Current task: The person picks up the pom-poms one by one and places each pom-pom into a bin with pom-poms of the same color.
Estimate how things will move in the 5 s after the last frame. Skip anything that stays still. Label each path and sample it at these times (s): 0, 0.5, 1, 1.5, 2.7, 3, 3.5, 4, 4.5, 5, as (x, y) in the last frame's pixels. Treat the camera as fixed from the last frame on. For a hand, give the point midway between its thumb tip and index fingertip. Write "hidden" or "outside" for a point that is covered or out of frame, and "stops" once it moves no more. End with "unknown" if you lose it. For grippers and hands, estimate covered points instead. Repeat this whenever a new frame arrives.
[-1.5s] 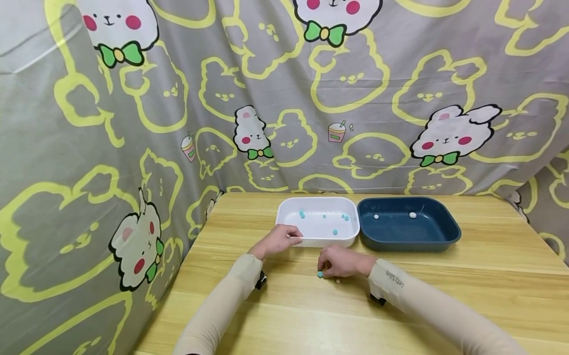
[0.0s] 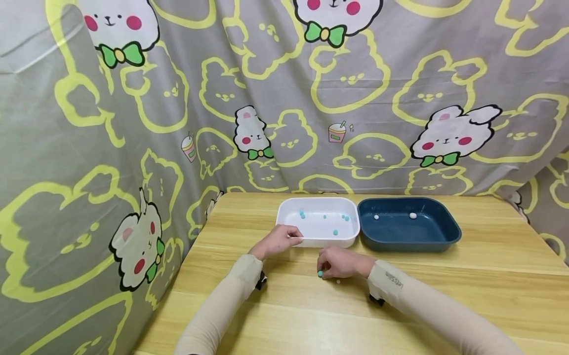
light blue pom-pom: (320, 273) (323, 269) (326, 264) (329, 263) (333, 252) (333, 252) (335, 250) (337, 249) stops
right hand: (320, 278) (324, 274) (327, 269) (329, 267) (334, 257) (334, 255) (336, 252) stops

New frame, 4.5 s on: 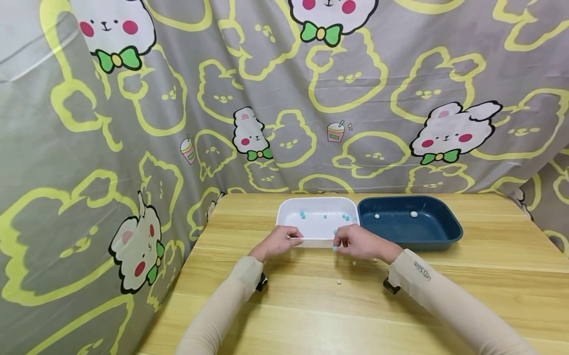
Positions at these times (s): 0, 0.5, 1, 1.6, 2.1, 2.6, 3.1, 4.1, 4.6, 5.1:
light blue pom-pom: (335, 248) (337, 248) (337, 246) (331, 234) (322, 223) (315, 217) (299, 215) stops
left hand: (304, 243) (304, 243) (304, 243) (304, 243) (303, 243) (303, 243) (303, 243) (331, 258) (342, 284) (342, 285)
right hand: (336, 251) (338, 251) (339, 249) (336, 238) (328, 227) (324, 221) (322, 216) (394, 230) (424, 245) (426, 249)

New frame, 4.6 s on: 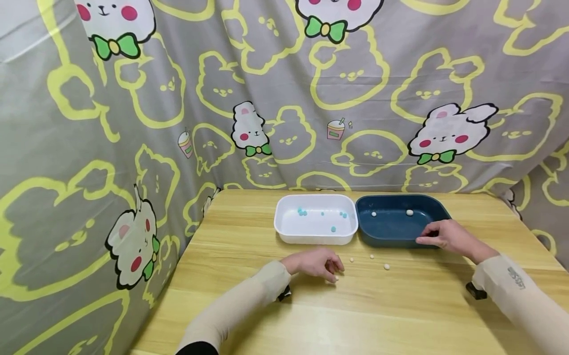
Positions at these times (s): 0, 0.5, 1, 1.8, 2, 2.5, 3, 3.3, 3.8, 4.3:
small white pom-pom: (337, 278) (337, 278) (339, 277) (339, 276) (339, 277) (342, 279) (346, 276) (348, 274) (349, 272) (353, 262)
left hand: (341, 280) (341, 281) (342, 283) (341, 283) (341, 283) (345, 284) (349, 282) (350, 281) (351, 278) (355, 267)

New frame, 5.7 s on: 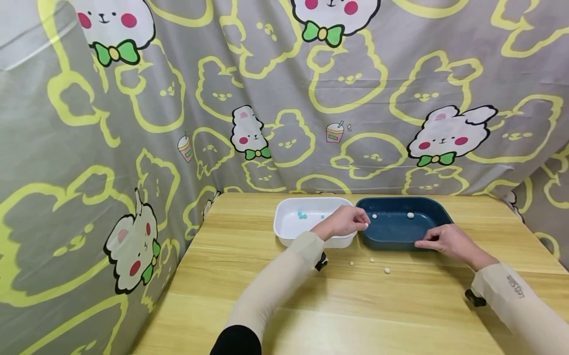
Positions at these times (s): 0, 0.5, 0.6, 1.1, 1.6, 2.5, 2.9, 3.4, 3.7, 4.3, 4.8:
small white pom-pom: (366, 225) (375, 220) (376, 219) hidden hidden hidden hidden hidden hidden hidden hidden
left hand: (370, 227) (379, 222) (380, 222) (382, 225) (380, 222) (359, 250) (357, 263) (354, 266) stops

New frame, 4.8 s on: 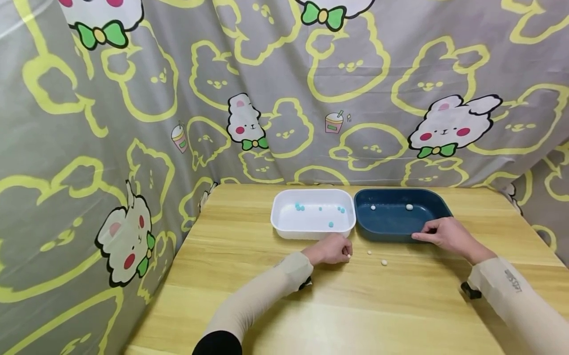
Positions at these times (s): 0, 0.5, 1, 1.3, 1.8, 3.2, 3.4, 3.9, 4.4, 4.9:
small white pom-pom: (349, 255) (349, 255) (350, 257) (357, 255) (367, 245) (372, 230) (372, 226) (378, 211) stops
left hand: (351, 260) (351, 260) (353, 262) (359, 259) (369, 248) (375, 232) (376, 227) (382, 213) stops

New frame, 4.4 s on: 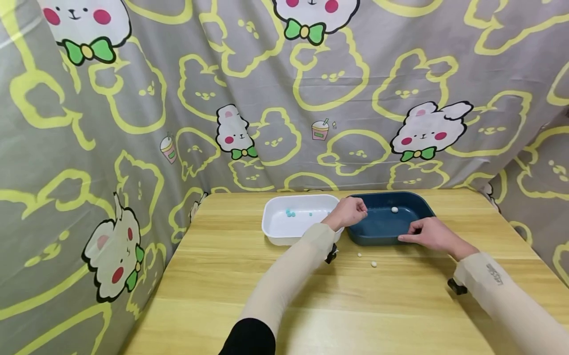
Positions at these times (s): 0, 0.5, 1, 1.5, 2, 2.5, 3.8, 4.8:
small white pom-pom: (365, 213) (363, 213) (361, 211) (356, 225) hidden hidden hidden hidden
left hand: (369, 215) (366, 215) (365, 212) (362, 211) (366, 247) (363, 258) (361, 260) (367, 261)

